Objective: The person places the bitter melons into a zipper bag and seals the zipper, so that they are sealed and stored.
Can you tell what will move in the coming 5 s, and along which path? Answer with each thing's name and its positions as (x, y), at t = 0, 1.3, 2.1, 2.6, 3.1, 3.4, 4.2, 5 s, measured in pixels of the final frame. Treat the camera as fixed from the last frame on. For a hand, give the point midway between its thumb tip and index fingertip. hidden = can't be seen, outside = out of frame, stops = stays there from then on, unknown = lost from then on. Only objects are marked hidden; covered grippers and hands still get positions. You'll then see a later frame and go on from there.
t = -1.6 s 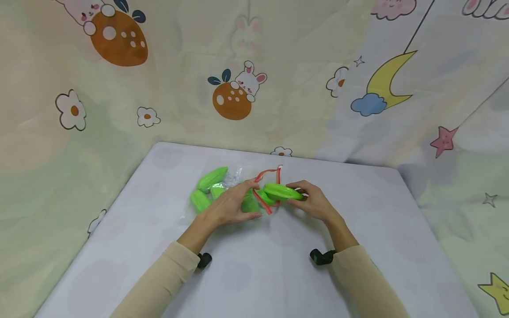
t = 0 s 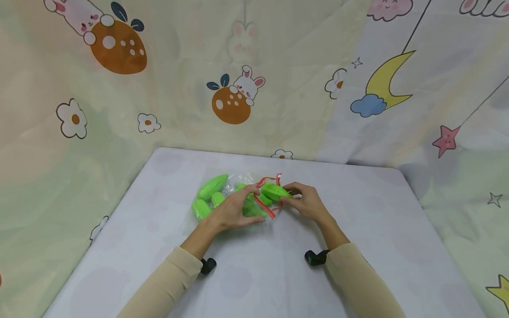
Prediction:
clear zipper bag with red seal: (233, 200) (235, 202) (237, 203) (241, 203) (243, 203) (243, 204) (243, 219) (245, 225)
green bitter melon: (274, 192) (273, 192) (273, 192) (273, 192) (273, 192) (273, 192) (254, 182) (263, 190)
left hand: (263, 209) (268, 211) (261, 206) (267, 182) (279, 173) (272, 172) (243, 163) (253, 173)
right hand: (283, 196) (282, 228) (282, 234) (284, 235) (287, 240) (292, 239) (311, 224) (304, 205)

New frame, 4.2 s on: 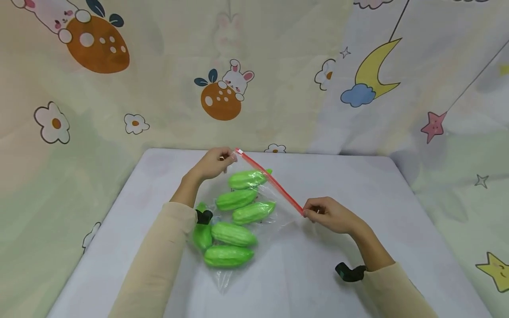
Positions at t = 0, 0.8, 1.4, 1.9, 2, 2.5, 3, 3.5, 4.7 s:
green bitter melon: (249, 179) (259, 186) (266, 190) (261, 191) (261, 190) (262, 192) (266, 196) (270, 196) (277, 196)
left hand: (237, 161) (247, 170) (255, 172) (252, 175) (252, 175) (253, 173) (249, 166) (243, 161) (246, 147)
right hand: (308, 217) (300, 198) (270, 165) (260, 171) (259, 171) (257, 173) (263, 179) (271, 184) (285, 191)

